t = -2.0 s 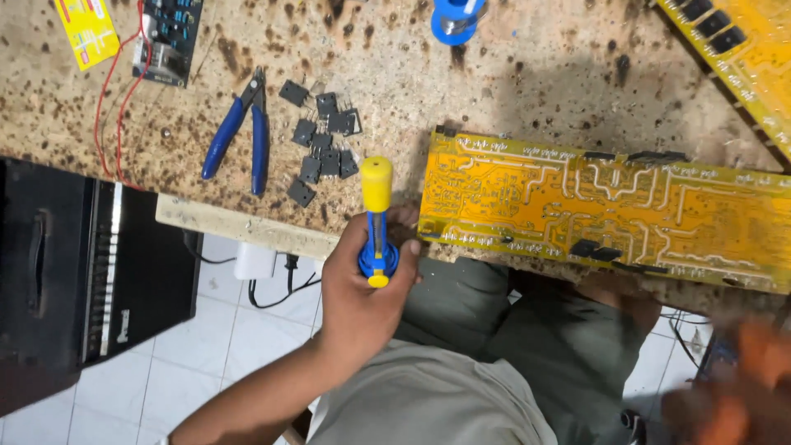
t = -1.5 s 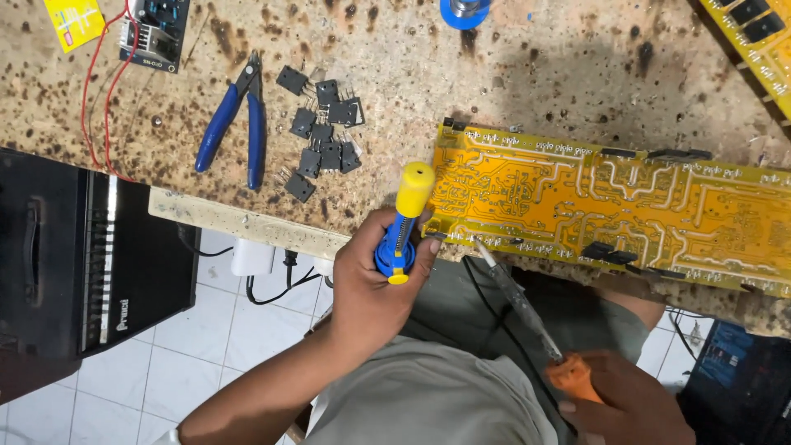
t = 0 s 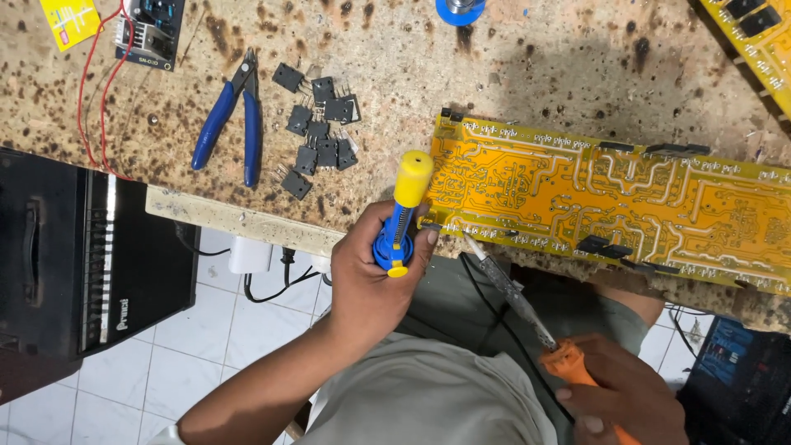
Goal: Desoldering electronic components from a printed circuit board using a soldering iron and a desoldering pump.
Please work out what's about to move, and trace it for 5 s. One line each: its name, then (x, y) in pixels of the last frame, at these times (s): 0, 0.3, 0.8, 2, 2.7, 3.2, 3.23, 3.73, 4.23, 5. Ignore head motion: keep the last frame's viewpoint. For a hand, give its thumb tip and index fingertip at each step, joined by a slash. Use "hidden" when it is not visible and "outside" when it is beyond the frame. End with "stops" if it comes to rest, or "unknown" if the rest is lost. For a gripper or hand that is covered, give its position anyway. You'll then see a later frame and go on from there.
blue and yellow desoldering pump: (394, 244) (393, 243) (391, 243) (314, 352) (310, 354) (383, 255) (391, 253) (384, 273) (454, 405) (477, 413)
orange-handled soldering iron: (564, 360) (564, 359) (567, 359) (581, 359) (581, 361) outside outside outside (778, 428) (516, 407)
long yellow circuit board: (620, 201) (618, 201) (618, 202) (636, 230) (636, 230) (654, 254) (651, 251) (628, 216) (632, 221) (632, 221)
left hand: (430, 234)/(418, 212) (430, 234)/(418, 213) (427, 233)/(416, 217) outside/(285, 325) (302, 382)/(317, 318) (418, 255)/(404, 205) (426, 252)/(410, 203) (414, 276)/(401, 242) (438, 434)/(473, 372) (478, 412)/(465, 420)
right hand: (584, 396)/(562, 386) (591, 402)/(562, 392) (599, 400)/(566, 390) (608, 415)/(585, 403) (615, 429)/(578, 404) outside/(731, 355) outside/(769, 366) outside outside/(728, 443) outside/(480, 414)

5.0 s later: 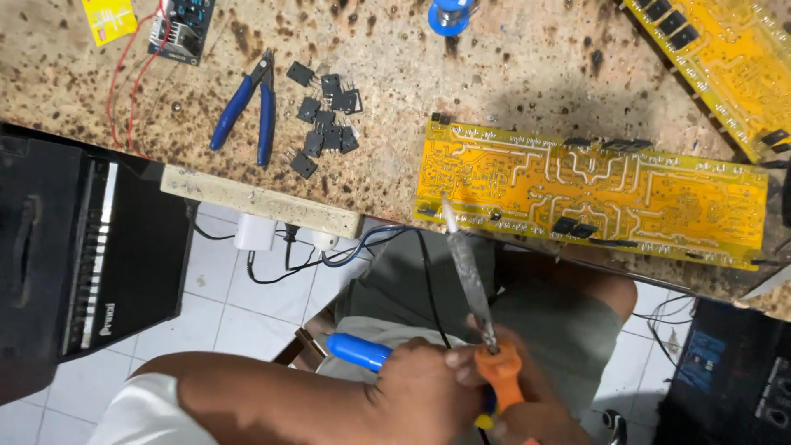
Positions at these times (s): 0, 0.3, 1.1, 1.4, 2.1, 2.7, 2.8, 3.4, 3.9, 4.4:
blue and yellow desoldering pump: (463, 383) (427, 328) (405, 204) (405, 201) (405, 200) (405, 200) (404, 199) (375, 208) (305, 192) (372, 179)
orange-handled soldering iron: (498, 363) (652, 313) (650, 350) (559, 349) (579, 304) (591, 279) (591, 277) (592, 286) stops
long yellow circuit board: (591, 194) (591, 194) (596, 177) stops
left hand: (464, 382)/(452, 390) (426, 345)/(434, 295) (437, 198)/(429, 176) (438, 196)/(430, 188) (438, 198)/(428, 192) (438, 198)/(428, 190) (438, 198)/(428, 191) (425, 207)/(401, 185) (273, 259)/(308, 161) (355, 253)/(364, 149)
right hand: outside/(466, 373) (584, 342)/(617, 305) (622, 375)/(613, 314) (553, 379)/(578, 371) (618, 345)/(586, 343) (624, 306)/(604, 324) (629, 305)/(609, 326) (621, 320)/(602, 325) (614, 327)/(597, 333) (616, 323)/(602, 329)

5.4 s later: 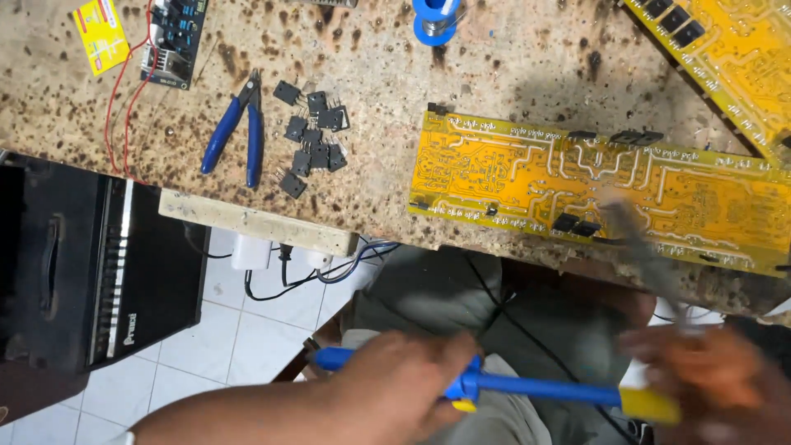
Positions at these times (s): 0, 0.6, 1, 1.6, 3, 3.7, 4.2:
blue and yellow desoldering pump: (463, 381) (472, 399) (481, 387) (421, 315) (386, 271) (263, 237) (299, 238)
orange-handled soldering iron: (704, 356) (546, 374) (509, 356) (601, 348) (625, 311) (602, 282) (598, 284)
left hand: (457, 411)/(460, 367) (491, 367)/(457, 386) (455, 383)/(467, 349) (441, 313)/(437, 301) (419, 255)/(405, 221) (246, 310)/(258, 210) (282, 324)/(292, 212)
right hand: (688, 399)/(643, 369) (552, 410)/(527, 345) (544, 382)/(526, 320) (606, 358)/(603, 336) (656, 330)/(626, 301) (646, 301)/(614, 294) (632, 303)/(610, 296)

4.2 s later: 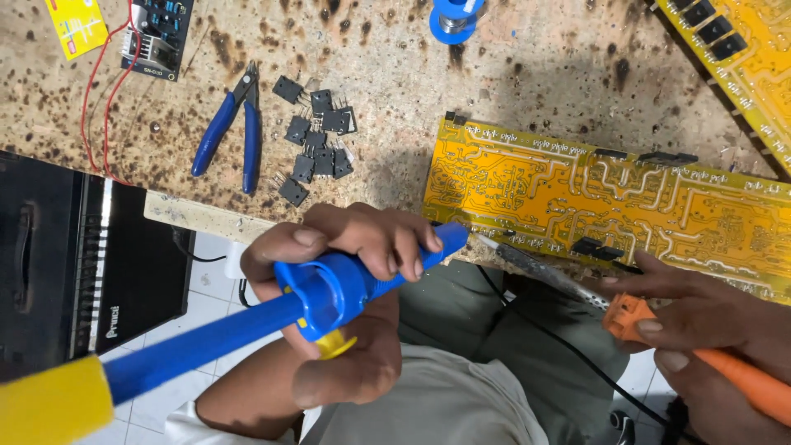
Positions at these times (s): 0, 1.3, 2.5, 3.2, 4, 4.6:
blue and yellow desoldering pump: (324, 293) (342, 290) (495, 410) (405, 257) stops
orange-handled soldering iron: (628, 316) hidden (574, 369) (571, 382) (566, 354) (566, 349)
left hand: (307, 404)/(314, 258) (369, 337)/(361, 255) (484, 402)/(497, 370) (444, 248)/(433, 261) (442, 241)/(427, 258) (442, 241)/(428, 256)

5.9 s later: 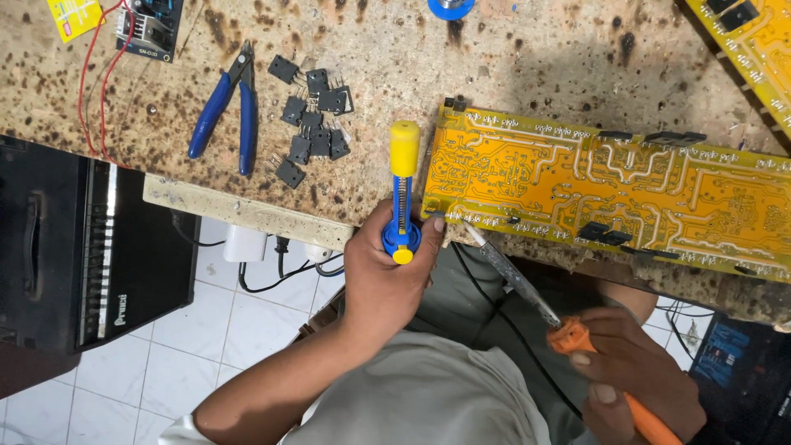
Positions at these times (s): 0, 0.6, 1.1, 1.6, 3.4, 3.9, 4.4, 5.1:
blue and yellow desoldering pump: (402, 234) (320, 275) (308, 369) (343, 364) (386, 259) (466, 390) (464, 402) (472, 397)
orange-handled soldering iron: (569, 336) (590, 325) (599, 322) (596, 321) hidden (752, 363) (651, 377) (531, 354)
long yellow circuit board: (618, 192) (621, 194) (621, 194) (621, 194) (622, 208) (614, 211) stops
left hand: (438, 219)/(422, 236) (351, 286)/(337, 240) outside/(287, 338) outside/(326, 339) (418, 265)/(402, 255) (455, 413)/(487, 350) (451, 408)/(452, 385) (451, 395)/(453, 386)
right hand: (601, 379)/(570, 356) (629, 368)/(596, 346) (649, 361)/(615, 345) (639, 355)/(616, 339) unknown

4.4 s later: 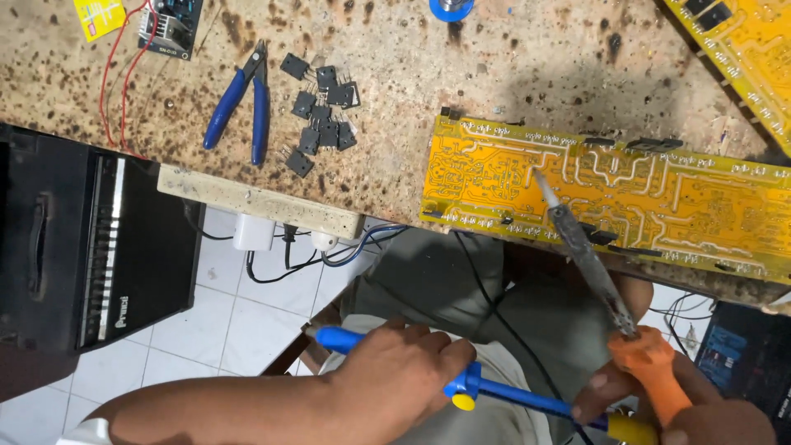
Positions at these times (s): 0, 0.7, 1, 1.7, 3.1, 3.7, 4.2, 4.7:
blue and yellow desoldering pump: (463, 381) (471, 380) (391, 279) (399, 236) (401, 234) (341, 326) (354, 316) (389, 325)
orange-handled soldering iron: (641, 351) (528, 342) (602, 378) (554, 344) (593, 289) (597, 281) (593, 281) (591, 277)
long yellow circuit board: (608, 198) (608, 198) (608, 198) (602, 192) (602, 182) stops
left hand: (450, 386)/(451, 364) (451, 378)/(453, 370) (426, 276)/(410, 262) (434, 225)/(425, 230) (433, 222)/(414, 239) (299, 335)/(329, 322) (408, 353)/(345, 289) (421, 350)/(396, 298)
right hand: (637, 382)/(586, 313) (549, 381)/(519, 348) (617, 408)/(599, 359) (584, 403)/(558, 368) (634, 309)/(610, 309) (643, 298)/(622, 291) (643, 300)/(622, 296) (638, 302)/(614, 295)

